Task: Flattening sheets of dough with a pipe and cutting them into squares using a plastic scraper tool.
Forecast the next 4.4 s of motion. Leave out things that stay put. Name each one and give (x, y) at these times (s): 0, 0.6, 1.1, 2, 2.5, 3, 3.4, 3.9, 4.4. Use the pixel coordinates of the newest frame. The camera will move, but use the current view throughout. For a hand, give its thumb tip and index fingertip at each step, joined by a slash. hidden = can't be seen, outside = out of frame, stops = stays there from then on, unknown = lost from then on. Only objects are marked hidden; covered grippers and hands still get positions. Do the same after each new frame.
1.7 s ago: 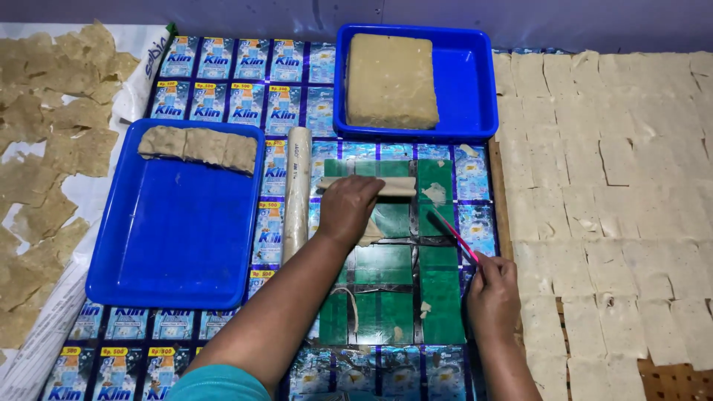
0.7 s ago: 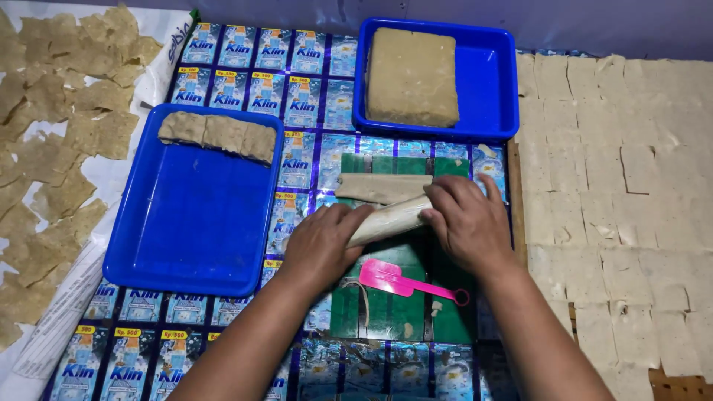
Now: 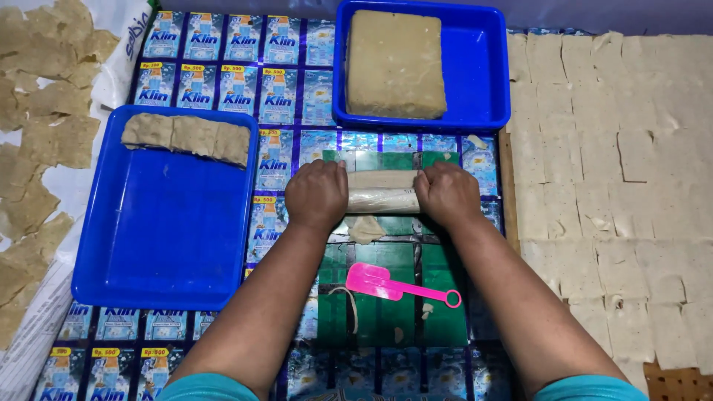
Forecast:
plastic-wrapped rolling pipe: (382, 200) (380, 184) (378, 195) (376, 225) (367, 202) (373, 194) (372, 216) (369, 252) (373, 233)
flattened dough sheet: (382, 185) (379, 184) (378, 186) (370, 206) (368, 199) (372, 205) (371, 202) (365, 219) (369, 212)
left hand: (343, 164)/(333, 181) (341, 135)/(331, 161) (335, 151)/(328, 173) (335, 207)/(328, 210) (314, 172)/(313, 155) (321, 155)/(318, 131) (332, 197)/(327, 172) (334, 252)/(329, 226) (346, 222)/(328, 197)
right hand: (419, 175)/(432, 188) (419, 147)/(430, 167) (416, 160)/(427, 178) (412, 201)/(420, 207) (409, 165)/(416, 184) (415, 153)/(423, 148) (409, 196)/(414, 170) (408, 249)/(424, 220) (405, 214)/(423, 190)

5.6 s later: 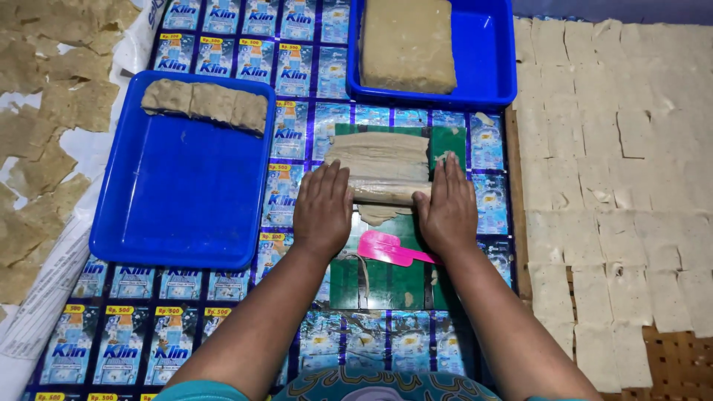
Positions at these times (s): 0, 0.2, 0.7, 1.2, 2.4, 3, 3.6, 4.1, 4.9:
plastic-wrapped rolling pipe: (387, 193) (386, 201) (387, 162) (388, 155) (390, 149) (384, 187) (392, 130) (386, 150) (377, 188)
left hand: (350, 193)/(346, 170) (348, 215)/(344, 186) (358, 135)/(351, 113) (351, 125)/(345, 95) (356, 115)/(349, 89) (350, 202)/(346, 170) (365, 86)/(349, 51) (356, 131)/(348, 102) (355, 217)/(334, 194)
right hand: (416, 194)/(439, 162) (414, 218)/(439, 183) (416, 137)/(431, 110) (415, 122)/(433, 92) (415, 116)/(437, 88) (405, 208)/(433, 171) (416, 91)/(438, 59) (412, 132)/(431, 103) (424, 275)/(422, 248)

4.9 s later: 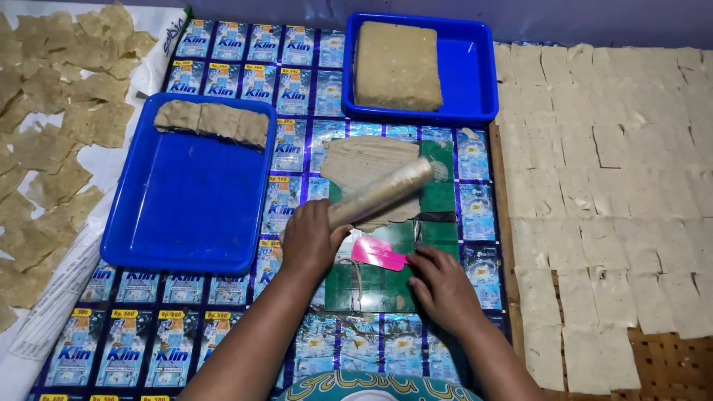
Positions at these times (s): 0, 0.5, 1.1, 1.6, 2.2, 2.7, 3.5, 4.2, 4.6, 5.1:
plastic-wrapped rolling pipe: (368, 200) (295, 181) (310, 189) (311, 188) (310, 187) (309, 187) (311, 191) (312, 192) (304, 186) (304, 186)
pink plastic scraper: (396, 258) (397, 256) (468, 185) (469, 199) (451, 201) (408, 202) (419, 249) (388, 244) (364, 283) (424, 244)
small dough scrap: (369, 223) (369, 223) (369, 223) (369, 223) (369, 223) (369, 223) (369, 223) (368, 219) (355, 223) (354, 221)
left hand: (347, 228)/(328, 206) (307, 215)/(279, 199) (312, 243)/(300, 213) (314, 240)/(302, 212) (313, 239)/(301, 212) (312, 240)/(301, 212) (313, 243)/(304, 215) (316, 244)/(306, 216) (355, 267)/(364, 241) (354, 234)/(350, 212)
right hand: (412, 281)/(410, 256) (410, 264)/(402, 250) (468, 196)/(470, 187) (461, 203)/(466, 202) (446, 206)/(449, 207) (403, 210)/(406, 208) (412, 251)/(413, 260) (382, 258)/(389, 257) (375, 308)/(374, 283) (422, 257)/(425, 253)

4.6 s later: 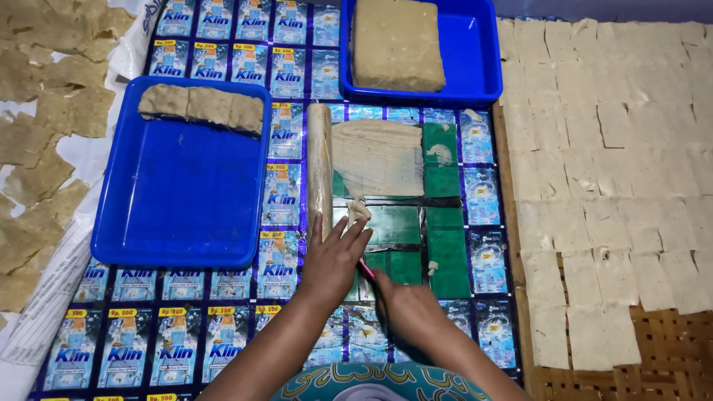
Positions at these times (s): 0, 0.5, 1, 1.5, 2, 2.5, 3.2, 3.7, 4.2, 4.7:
pink plastic scraper: (368, 271) (427, 230) (423, 217) (422, 187) (473, 153) (465, 151) (414, 148) (387, 184) (374, 216) (370, 184)
left hand: (359, 255)/(367, 229) (357, 222)/(353, 200) (360, 219)/(360, 205) (366, 228)/(360, 213) (371, 223)/(361, 195) (332, 214)/(328, 199) (317, 229)/(309, 207) stops
right hand: (380, 296)/(379, 270) (426, 243)/(428, 239) (422, 231)/(424, 226) (424, 199)/(424, 197) (481, 166)/(478, 159) (468, 156)/(465, 153) (412, 155)/(414, 152) (387, 195)/(396, 195) (372, 223)/(379, 226) (369, 187)/(374, 193)

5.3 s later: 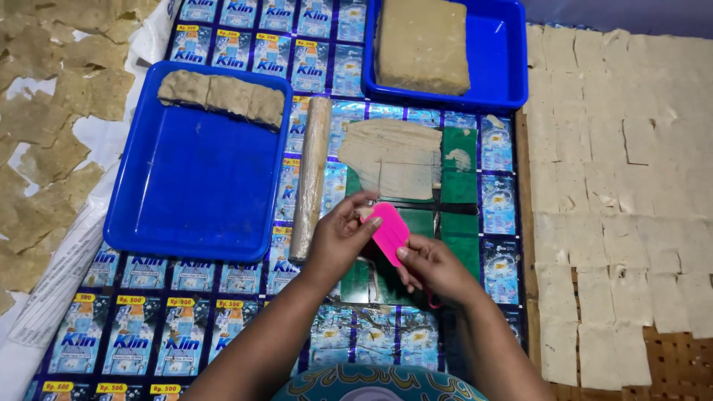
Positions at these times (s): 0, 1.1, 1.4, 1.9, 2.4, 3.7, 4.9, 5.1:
pink plastic scraper: (398, 247) (470, 158) (444, 193) (470, 205) (463, 191) (459, 208) (477, 220) (477, 220)
cut dough square: (405, 182) (405, 182) (405, 182) (405, 182) (408, 186) (408, 204) (649, 332) (658, 344)
left hand: (383, 223)/(375, 192) (361, 251)/(373, 243) (365, 250)/(376, 237) (359, 237)/(366, 221) (415, 199)/(410, 186) (380, 190)/(371, 170) (458, 275)/(458, 252) (458, 275)/(457, 251)
right hand: (401, 251)/(395, 256) (485, 173)/(470, 159) (447, 204)/(449, 201) (474, 219)/(465, 208) (470, 195)/(468, 197) (469, 203)/(430, 198) (684, 357)/(680, 357) (694, 371)/(691, 370)

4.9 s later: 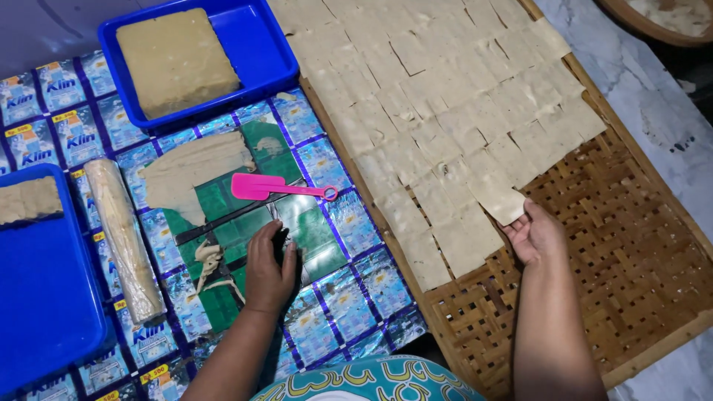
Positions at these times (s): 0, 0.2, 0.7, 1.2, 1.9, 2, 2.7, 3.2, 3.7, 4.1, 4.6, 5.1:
pink plastic scraper: (276, 187) (276, 187) (276, 187) (276, 187) (276, 187) (276, 187) (298, 207) (306, 218) (248, 208) (213, 209) (215, 201) (162, 211)
cut dough square: (499, 200) (505, 207) (508, 215) (504, 215) (509, 224) (509, 224) (509, 224) (509, 224) (509, 224) hidden hidden hidden
small dough scrap: (207, 256) (207, 256) (207, 256) (207, 256) (207, 256) (207, 256) (219, 256) (215, 168) hidden hidden hidden hidden
left hand: (292, 245)/(280, 225) (294, 244)/(281, 224) (293, 243)/(282, 223) (294, 243)/(282, 223) (303, 250)/(288, 228) (304, 253)/(289, 231) (223, 266)/(209, 246) (215, 180)/(203, 158) (167, 207)/(155, 187) (176, 253)/(163, 232) (172, 256)/(161, 236) (170, 256)/(156, 236)
right hand: (530, 206)/(528, 207) (536, 213)/(535, 213) (539, 222)/(536, 219) (530, 219)/(528, 215) (450, 208)/(448, 194) (385, 213)/(376, 199) (328, 222)/(326, 209) (337, 241)/(336, 227) (292, 224)/(271, 210) (244, 213)/(219, 213) (245, 226)/(239, 210) (202, 220)/(179, 202)

